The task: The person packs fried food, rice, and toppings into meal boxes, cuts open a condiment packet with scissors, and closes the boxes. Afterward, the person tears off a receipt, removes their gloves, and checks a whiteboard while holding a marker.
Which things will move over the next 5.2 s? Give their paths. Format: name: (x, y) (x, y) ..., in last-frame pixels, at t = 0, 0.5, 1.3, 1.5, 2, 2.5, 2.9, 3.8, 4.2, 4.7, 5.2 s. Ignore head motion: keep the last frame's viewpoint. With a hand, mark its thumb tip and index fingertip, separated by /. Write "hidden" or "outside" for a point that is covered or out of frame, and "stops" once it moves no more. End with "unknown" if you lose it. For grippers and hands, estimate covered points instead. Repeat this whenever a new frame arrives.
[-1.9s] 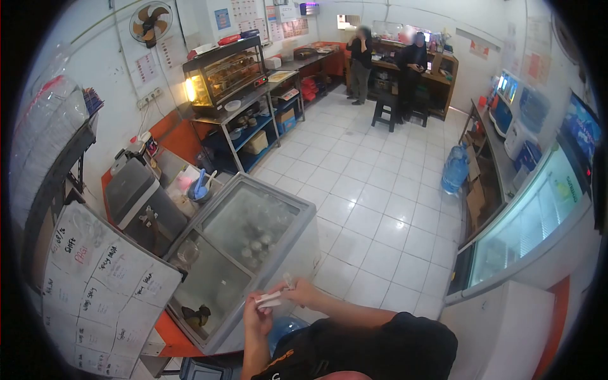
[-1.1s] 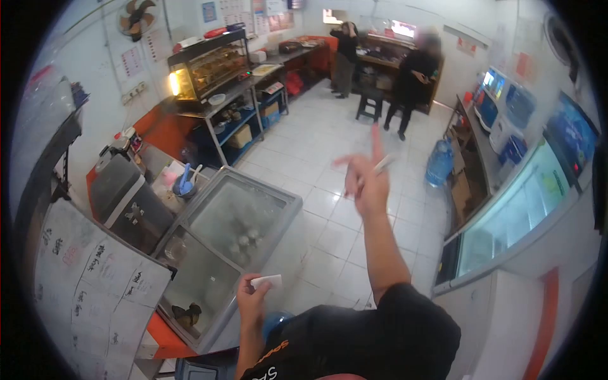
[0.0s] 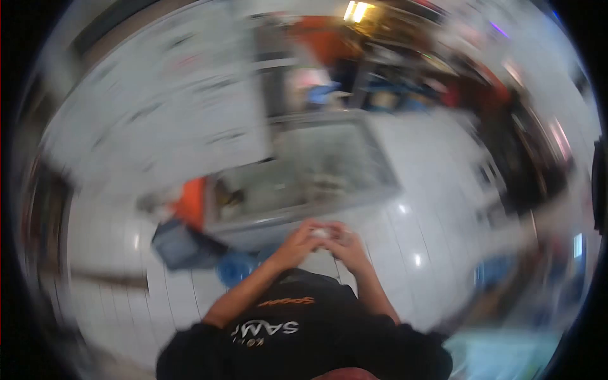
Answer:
white marker: (344, 234) (289, 240) (197, 251) (187, 257) (174, 267) (168, 266) (176, 264) (179, 261) (176, 264) stops
small folded white paper: (322, 233) (264, 251) (180, 253) (171, 257) (165, 261) stops
left hand: (320, 239)/(322, 230) (268, 254)/(267, 246) (175, 252)/(178, 246) (167, 259)/(170, 253) (167, 265)/(166, 261) (164, 266)/(167, 265) (160, 260)/(162, 259) (161, 269)/(166, 262) (161, 275)/(159, 264) (160, 269)/(160, 261) (161, 268)/(162, 262)
right hand: (322, 241)/(321, 229) (274, 251)/(274, 245) (184, 256)/(187, 250) (173, 259)/(177, 253) (163, 265)/(167, 260) (157, 264)/(159, 261) (164, 264)/(167, 261) (167, 259)/(171, 260) (164, 265)/(168, 264) stops

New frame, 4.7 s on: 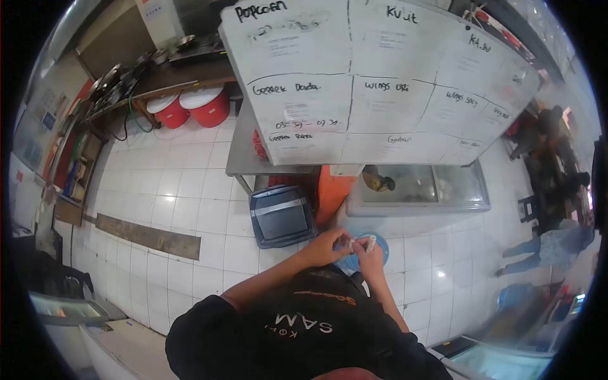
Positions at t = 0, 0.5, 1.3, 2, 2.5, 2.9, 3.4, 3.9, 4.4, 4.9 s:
white marker: (371, 244) (367, 246) (363, 245) (360, 232) (310, 149) (326, 151) (307, 145) (282, 140) (323, 191) (360, 211)
small folded white paper: (351, 244) (345, 244) (345, 241) (339, 231) (296, 131) (314, 128) (307, 143) (299, 159) (291, 174) (333, 195)
left hand: (349, 250)/(347, 240) (344, 248)/(344, 241) (341, 245)/(340, 238) (325, 236)/(322, 229) (261, 136)/(262, 130) (263, 135)/(262, 129) (259, 133)/(260, 126) (258, 129)/(262, 122) (273, 176)/(275, 158) (325, 201)/(329, 189)
right hand: (352, 244)/(354, 244) (348, 245)/(349, 245) (345, 246)/(346, 243) (341, 234)/(343, 231) (293, 135)/(300, 139) (298, 131)/(308, 130) (284, 132)/(292, 129) (276, 136)/(286, 132) (295, 180)/(298, 175) (338, 199)/(340, 193)

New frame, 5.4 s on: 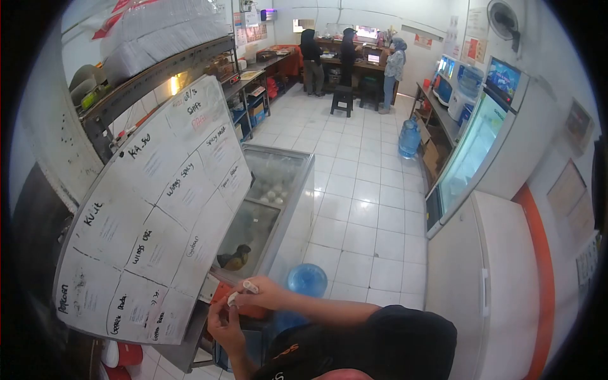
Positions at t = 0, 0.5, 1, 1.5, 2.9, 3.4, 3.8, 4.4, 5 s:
white marker: (251, 288) (267, 266) (278, 247) (269, 254) (261, 257) (263, 252) (266, 250) (262, 258) (261, 265)
small folded white paper: (232, 299) (263, 283) (263, 267) (257, 270) (248, 275) (247, 269) (249, 267) (249, 274) (250, 278)
left hand: (231, 306)/(227, 300) (257, 283)/(254, 279) (266, 270)/(259, 265) (258, 274)/(252, 271) (250, 278)/(246, 275) (252, 281)/(248, 276) (254, 282)/(246, 273) (240, 282)/(234, 278) (238, 283)/(236, 281)
right hand: (238, 300)/(230, 295) (263, 279)/(263, 277) (271, 263)/(268, 260) (265, 268)/(261, 264) (257, 274)/(254, 269) (255, 267)/(248, 265) (255, 266)/(250, 260) (256, 277)/(253, 275) (257, 283)/(254, 281)

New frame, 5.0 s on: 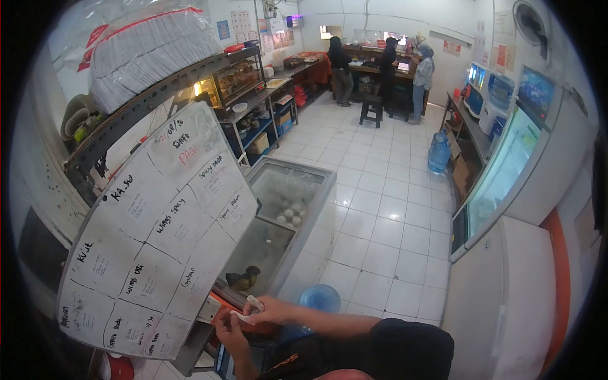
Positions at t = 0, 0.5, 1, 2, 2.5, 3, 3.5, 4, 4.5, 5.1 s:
left hand: (232, 315)/(230, 313) (248, 317)/(239, 308) (247, 319)/(239, 310) (241, 319)/(238, 316) (241, 318)/(239, 314) (246, 316)/(242, 315) (243, 316)/(241, 317) (241, 317)/(238, 316) (237, 318)/(229, 313) (242, 318)/(238, 314)

